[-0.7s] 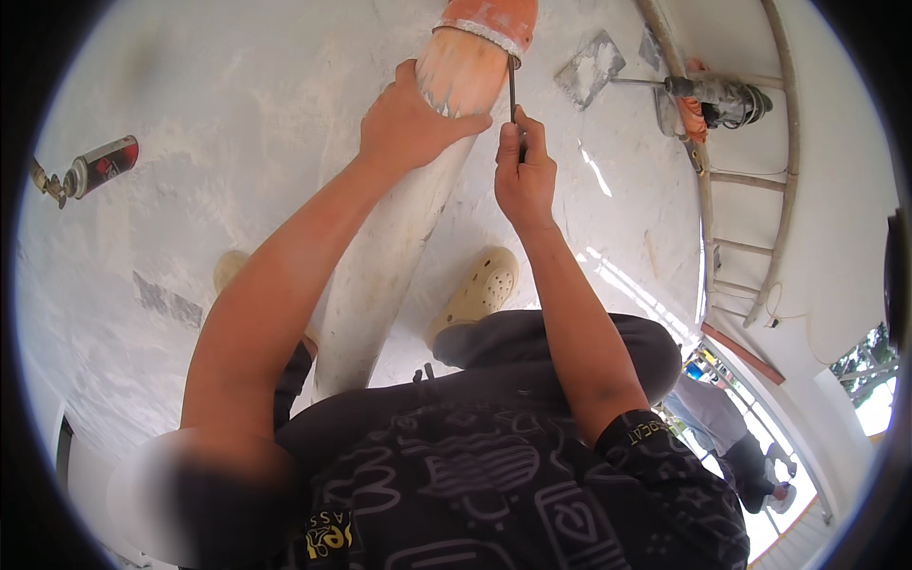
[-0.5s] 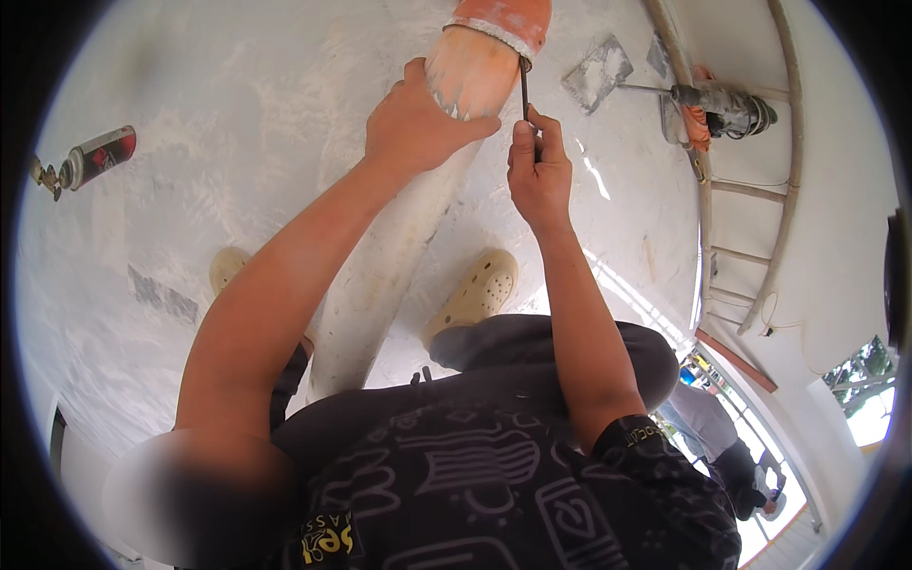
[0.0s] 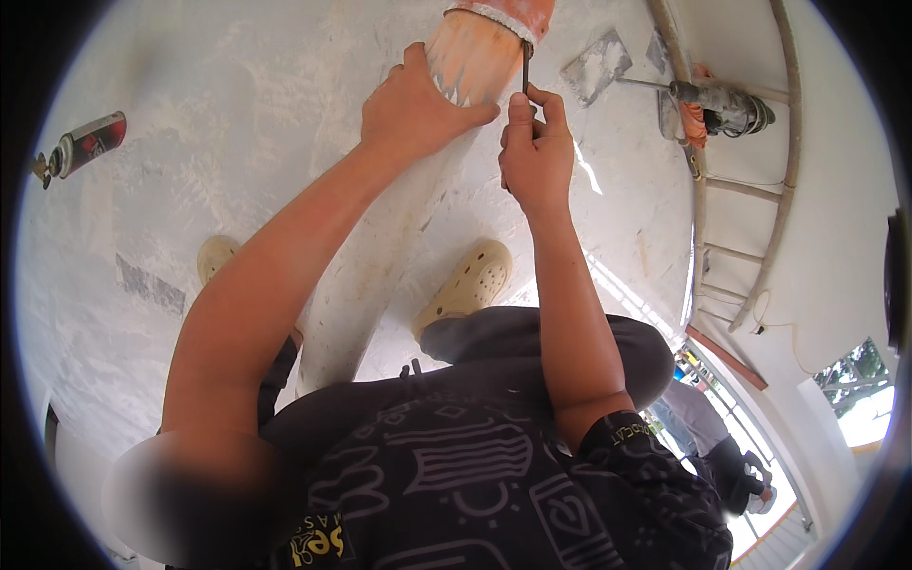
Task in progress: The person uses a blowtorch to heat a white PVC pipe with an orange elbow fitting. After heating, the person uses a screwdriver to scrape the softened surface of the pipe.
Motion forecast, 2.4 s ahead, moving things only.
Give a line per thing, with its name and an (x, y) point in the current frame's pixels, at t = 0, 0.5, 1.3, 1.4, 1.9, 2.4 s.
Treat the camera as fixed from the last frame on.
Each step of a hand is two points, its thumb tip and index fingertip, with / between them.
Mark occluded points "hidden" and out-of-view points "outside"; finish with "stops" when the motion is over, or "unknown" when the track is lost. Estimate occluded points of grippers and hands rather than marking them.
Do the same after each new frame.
dark-handled screwdriver: (524, 93) (532, 106) (541, 84) (542, 85) (546, 93) (552, 99)
right hand: (520, 95)/(526, 92) (536, 96)/(523, 91) (525, 76)/(532, 69) (527, 82)/(534, 76) (536, 101)/(541, 91) (542, 111)/(548, 99)

